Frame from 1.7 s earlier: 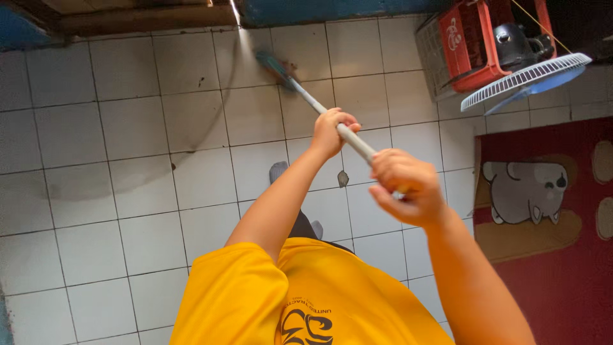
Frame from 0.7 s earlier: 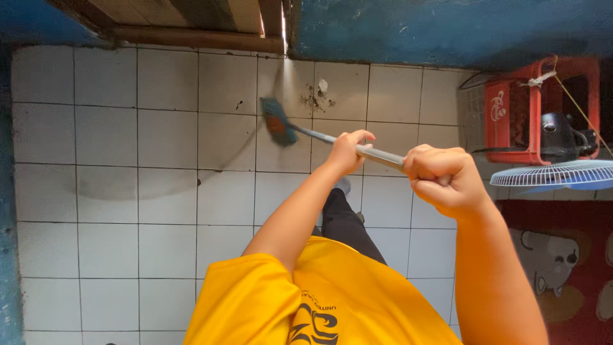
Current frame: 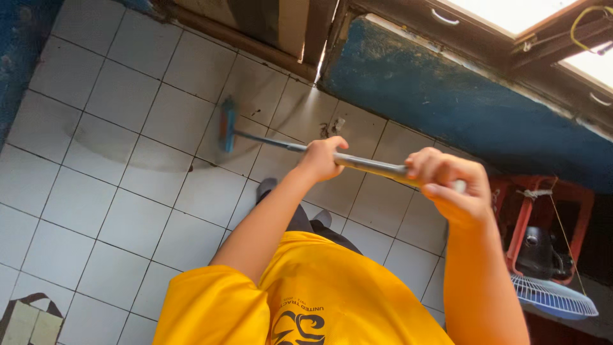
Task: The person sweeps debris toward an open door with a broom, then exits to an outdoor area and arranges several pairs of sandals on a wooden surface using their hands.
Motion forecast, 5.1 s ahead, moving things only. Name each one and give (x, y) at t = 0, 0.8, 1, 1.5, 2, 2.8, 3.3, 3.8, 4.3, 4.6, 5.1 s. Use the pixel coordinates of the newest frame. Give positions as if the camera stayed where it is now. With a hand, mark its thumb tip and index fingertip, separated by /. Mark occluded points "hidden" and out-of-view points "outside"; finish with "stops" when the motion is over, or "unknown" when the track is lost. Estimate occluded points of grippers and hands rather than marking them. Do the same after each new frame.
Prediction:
blue broom with gray handle: (297, 148) (209, 79) (242, 75) (333, 125) (383, 184) (407, 216) (476, 244) (466, 193) (444, 192) (470, 222) (494, 152)
left hand: (342, 161)/(343, 147) (241, 80)/(238, 81) (279, 89)/(275, 89) (359, 148)/(364, 148) (428, 230)/(426, 222) (461, 273)/(448, 262) (519, 307)/(510, 295) (485, 228)/(473, 218) (493, 238)/(477, 226) (499, 246)/(503, 238) (473, 163)/(473, 142)
right hand: (424, 190)/(446, 196) (255, 66)/(269, 73) (293, 63)/(305, 76) (401, 144)/(407, 161) (546, 321)/(542, 335) outside outside (556, 245)/(567, 257) outside outside (598, 80)/outside

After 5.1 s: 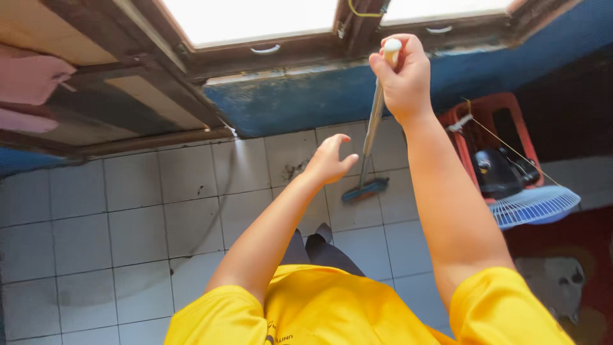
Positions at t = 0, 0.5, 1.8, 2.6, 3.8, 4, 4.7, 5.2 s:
blue broom with gray handle: (371, 134) (365, 110) (369, 104) stops
wooden door: (105, 86) (105, 86) (105, 86) (105, 86) (71, 47) (73, 69) (84, 119) (84, 149)
left hand: (356, 157)/(347, 137) (321, 105)/(313, 90) (110, 17)/outside (122, 45)/(110, 35) (77, 31)/outside (83, 65)/(27, 43) (35, 155)/outside outside
right hand: (373, 56)/(384, 45) outside outside outside (141, 56)/(150, 59) (138, 72)/(147, 69) (88, 161)/(98, 121) (36, 264)/(44, 244)

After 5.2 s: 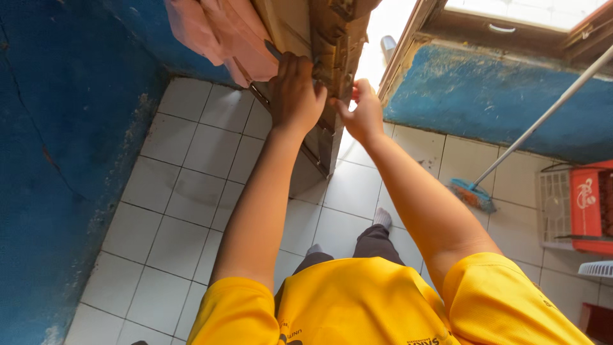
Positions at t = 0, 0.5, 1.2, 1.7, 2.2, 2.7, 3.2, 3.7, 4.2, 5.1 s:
blue broom with gray handle: (522, 139) (522, 139) (522, 139) (522, 139) (522, 139) (504, 104) (535, 159) (610, 248) (567, 272) (498, 201)
wooden door: (306, 62) (248, 95) (245, 122) stops
left hand: (320, 84)/(309, 69) (258, 169)/(246, 154) (369, 186)/(366, 178) (497, 190)/(492, 181) (567, 122)/(561, 104) (591, 67)/(572, 53) outside outside outside outside/(598, 223)
right hand: (334, 100)/(349, 87) (262, 147)/(278, 140) (380, 183)/(379, 174) (550, 204)/(546, 200) outside outside outside outside outside outside

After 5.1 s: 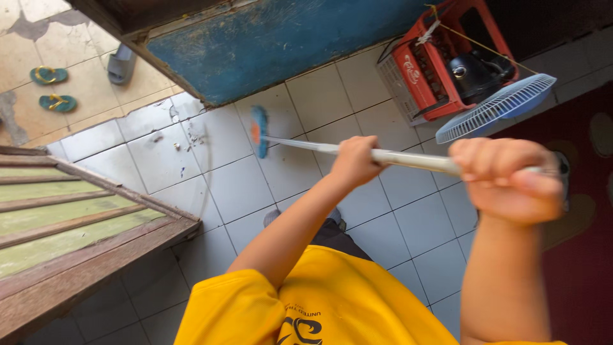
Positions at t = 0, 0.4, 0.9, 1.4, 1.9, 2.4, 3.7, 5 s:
blue broom with gray handle: (328, 149) (388, 119) (297, 147) (438, 163) (445, 177) (355, 126) (575, 150) (478, 210)
left hand: (392, 161)/(376, 154) (437, 123)/(422, 123) (350, 147)/(341, 149) (512, 187)/(509, 174) (469, 189)/(479, 185) (398, 141)/(404, 136) outside (549, 246)/(538, 243)
right hand: (525, 183)/(508, 191) (481, 161)/(479, 169) (419, 162)/(410, 170) outside (560, 185)/(551, 200) (512, 154)/(502, 171) outside outside

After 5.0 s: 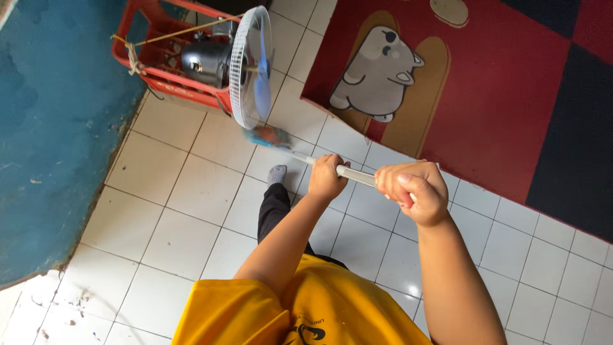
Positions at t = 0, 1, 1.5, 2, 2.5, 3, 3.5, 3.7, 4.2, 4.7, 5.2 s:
blue broom with gray handle: (311, 161) (253, 222) (126, 262) (135, 204) (49, 258) (132, 212) (4, 202) outside outside outside outside
left hand: (349, 164)/(341, 168) (308, 214)/(302, 219) (213, 238)/(203, 234) (226, 184)/(218, 188) (157, 221)/(149, 228) (224, 193)/(223, 186) (111, 174)/(109, 181) (84, 208)/(81, 208) (60, 210)/(61, 223) (113, 203)/(110, 211) (123, 278)/(114, 283)
right hand: (405, 181)/(415, 202) (325, 274)/(339, 281) (218, 253)/(226, 263) (101, 260)/(110, 270) (102, 263)/(116, 270) (8, 261)/(27, 269) outside outside outside outside outside

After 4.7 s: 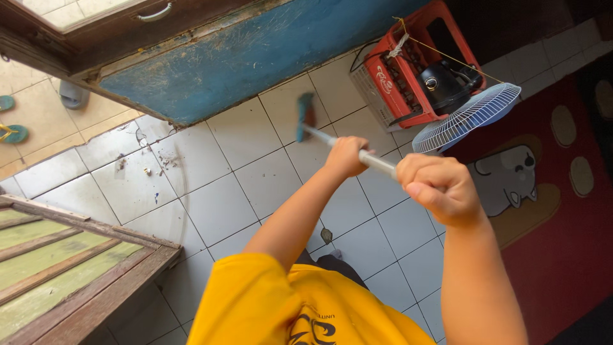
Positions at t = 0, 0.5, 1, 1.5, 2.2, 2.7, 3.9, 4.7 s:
blue broom with gray handle: (333, 142) (280, 210) (387, 286) (246, 273) (259, 215) (201, 179) (353, 72) (276, 98)
left hand: (373, 154)/(362, 156) (330, 206)/(318, 203) (424, 269)/(410, 257) (285, 250)/(280, 249) (326, 204)/(322, 198) (260, 170)/(252, 174) (402, 92)/(402, 84) (314, 103)/(310, 107)
right hand: (408, 189)/(423, 200) (404, 262)/(405, 270) outside (328, 332)/(339, 331) (348, 300)/(360, 306) (292, 200)/(298, 207) (571, 39)/(570, 52) (378, 84)/(390, 89)

